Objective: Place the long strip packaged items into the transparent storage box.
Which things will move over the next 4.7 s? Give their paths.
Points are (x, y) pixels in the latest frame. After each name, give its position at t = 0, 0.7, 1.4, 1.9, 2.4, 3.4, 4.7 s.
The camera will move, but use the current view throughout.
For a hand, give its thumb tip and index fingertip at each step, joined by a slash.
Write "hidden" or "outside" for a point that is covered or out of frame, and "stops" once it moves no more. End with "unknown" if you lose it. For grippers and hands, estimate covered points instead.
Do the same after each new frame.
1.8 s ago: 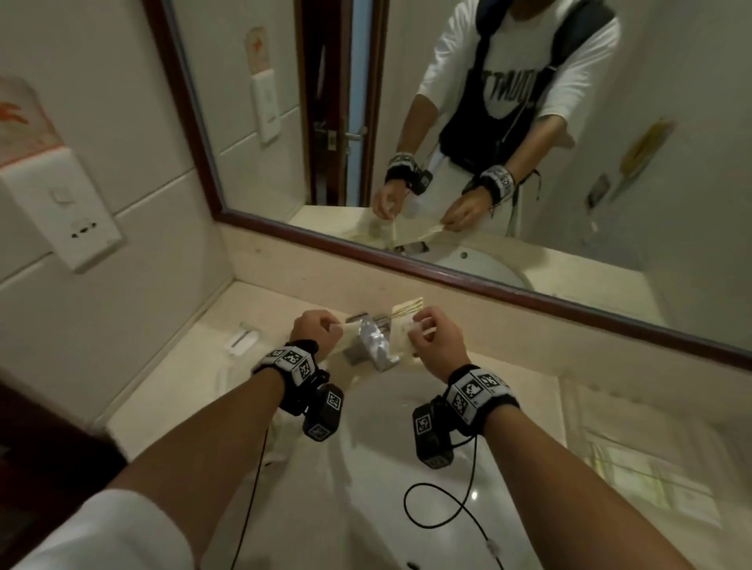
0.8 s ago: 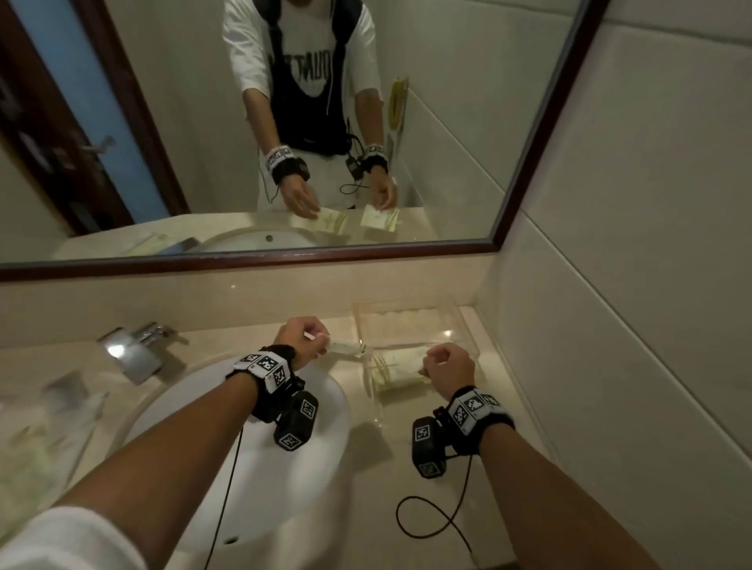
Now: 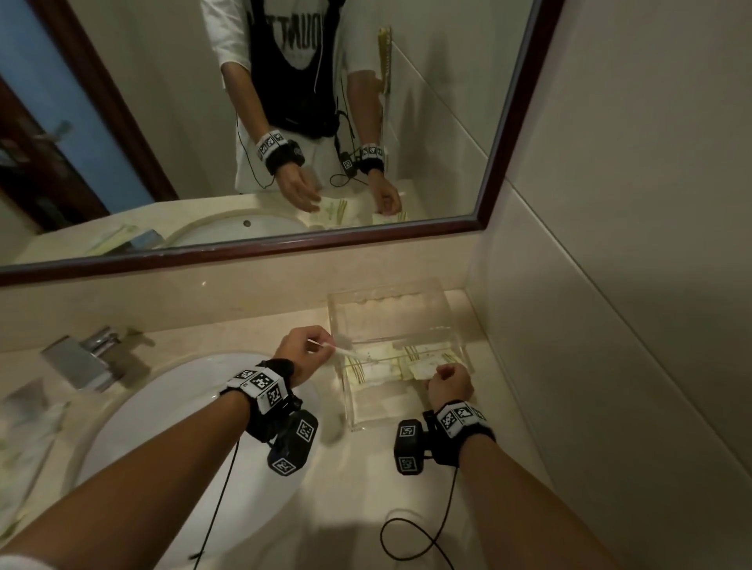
small cream sachet with green stripes: (350, 354) (384, 354) (371, 359) stops
left hand: (331, 350)/(334, 351) (367, 353)/(369, 354) (418, 382)/(418, 382) (427, 373)/(423, 375) (416, 368)/(416, 362) (295, 352)/(293, 349) outside
right hand: (442, 379)/(435, 372) (429, 357)/(428, 367) (487, 362)/(474, 375) (485, 360)/(475, 374) (476, 351)/(466, 366) (361, 324)/(360, 339) outside/(3, 479)

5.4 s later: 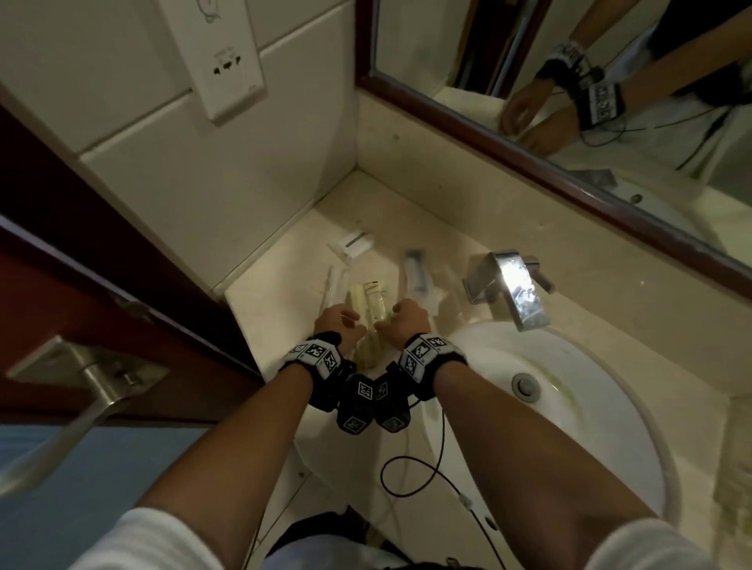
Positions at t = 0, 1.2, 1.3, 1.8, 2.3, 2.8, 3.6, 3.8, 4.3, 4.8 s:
long cream packet with striped end: (376, 306) (419, 322) (445, 324) (644, 403) outside outside outside outside outside hidden
long cream packet with printed text: (358, 311) (391, 322) (408, 315) (550, 359) (712, 463) outside (741, 509) (746, 507) outside outside
left hand: (362, 327)/(357, 318) (388, 313)/(378, 307) (403, 311)/(393, 305) (554, 361)/(543, 348) (718, 466)/(722, 467) outside outside outside outside outside
right hand: (379, 322)/(395, 314) (415, 307)/(430, 314) (442, 312)/(451, 314) (624, 403)/(629, 402) outside outside outside outside outside outside

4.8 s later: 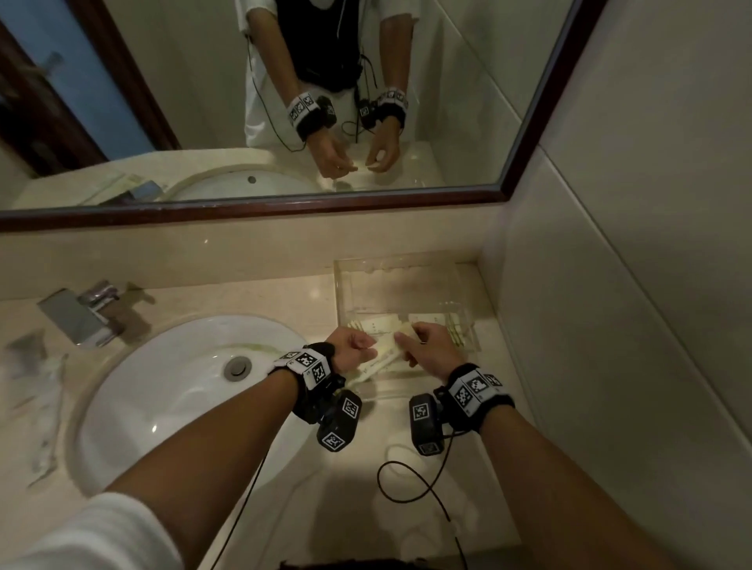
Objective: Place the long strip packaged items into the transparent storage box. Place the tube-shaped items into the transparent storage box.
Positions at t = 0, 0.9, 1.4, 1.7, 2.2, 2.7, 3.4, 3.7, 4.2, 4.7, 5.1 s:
long cream packet with printed text: (381, 356) (404, 359) (400, 365) stops
long white crinkled packet: (47, 417) (47, 417) (47, 417) (47, 417) (47, 417) (47, 417) (47, 417) (47, 417) (48, 415) (55, 384) (54, 382)
left hand: (374, 352)/(371, 346) (348, 343)/(348, 348) (347, 351)/(353, 350) (338, 347)/(344, 347) (315, 341)/(318, 346) (174, 361)/(175, 364) outside outside outside outside (8, 423)/outside
right hand: (397, 333)/(398, 339) (439, 351)/(438, 359) (424, 360)/(441, 358) (432, 360)/(446, 358) (391, 335)/(394, 342) (240, 332)/(242, 339) (56, 403)/(59, 406) (24, 422)/(50, 420) (28, 441)/(63, 423) (49, 407)/(61, 400) (45, 401)/(62, 389)

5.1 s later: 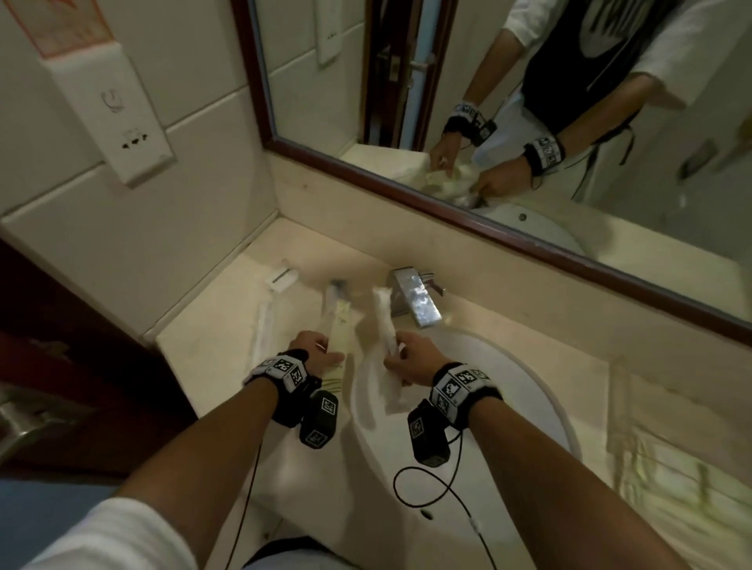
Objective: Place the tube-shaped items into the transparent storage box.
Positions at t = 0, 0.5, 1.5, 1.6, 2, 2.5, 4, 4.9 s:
slim cream packet with green stripes: (337, 347) (463, 387) (707, 514) (714, 518) (726, 538) (704, 520) (684, 512) (684, 512)
long white crinkled packet: (388, 343) (529, 383) outside outside outside outside (684, 536) (668, 537)
left hand: (345, 356)/(333, 356) (461, 397)/(456, 389) (686, 505)/(668, 512) (689, 503)/(672, 507) (679, 506)/(702, 517) (678, 521)/(681, 507) (618, 463)/(618, 455) (589, 448)/(596, 448)
right hand: (385, 359)/(389, 351) (522, 408)/(524, 394) outside outside outside outside (740, 564)/(717, 553) (708, 559)/(695, 552)

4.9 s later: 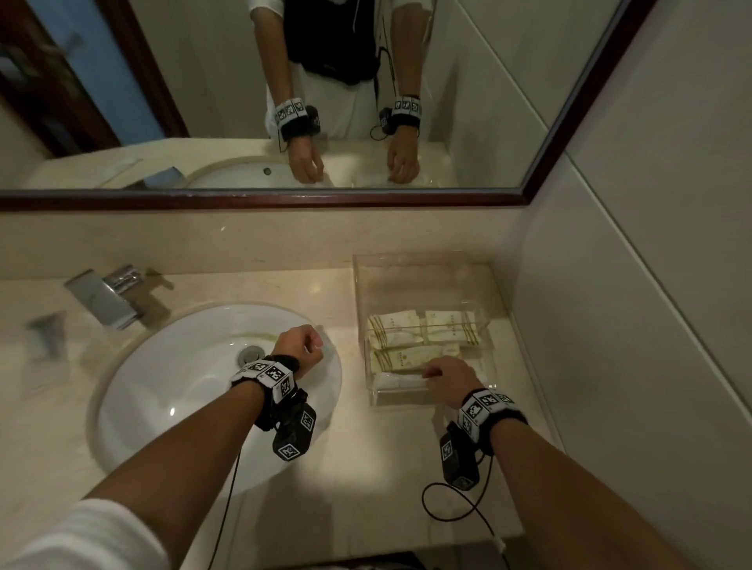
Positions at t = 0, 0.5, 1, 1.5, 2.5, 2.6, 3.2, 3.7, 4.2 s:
long flat translucent white packet: hidden outside outside outside outside outside outside outside (219, 331)
small white packet with dark stripe: hidden outside outside outside outside outside (4, 319) (43, 283) (294, 284)
left hand: (316, 350)/(319, 347) (257, 360)/(258, 355) (101, 390)/(100, 383) outside outside outside outside outside (206, 343)/(207, 334)
right hand: (429, 381)/(423, 380) (368, 354)/(365, 354) (213, 350)/(212, 347) (68, 378)/(67, 382) outside outside outside (10, 297)/(31, 281) (279, 294)/(298, 284)

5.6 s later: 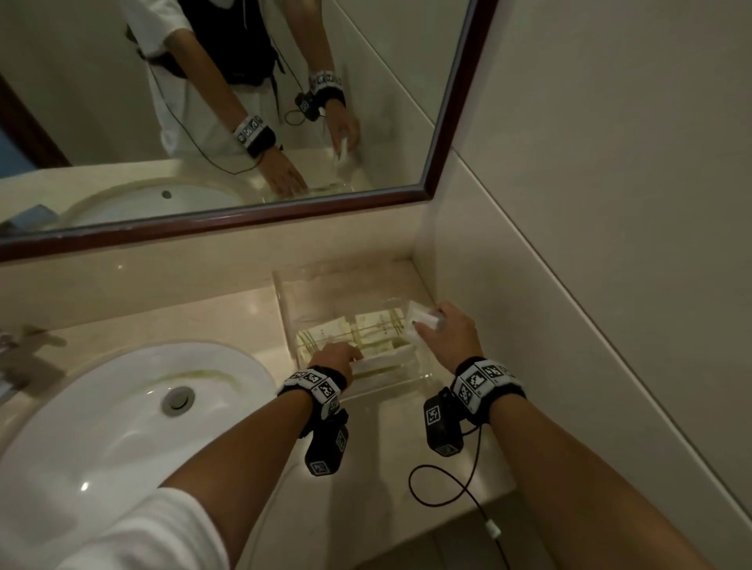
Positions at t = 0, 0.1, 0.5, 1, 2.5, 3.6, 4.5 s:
long flat translucent white packet: (378, 362) (382, 362) (378, 364) (384, 369) (322, 387) stops
small white packet with dark stripe: (423, 320) (424, 317) (421, 315) (419, 322) (367, 341) (361, 326) (366, 323)
left hand: (343, 365)/(359, 355) (347, 368)/(361, 357) (348, 361)/(361, 362) (355, 371)/(366, 370) (238, 388)/(254, 387) (250, 374)/(264, 373) (254, 364)/(267, 364)
right hand: (416, 323)/(429, 318) (418, 321)/(431, 318) (414, 320)/(427, 319) (410, 326)/(422, 322) (348, 353)/(364, 349) (359, 354)/(355, 352) (356, 347)/(358, 353)

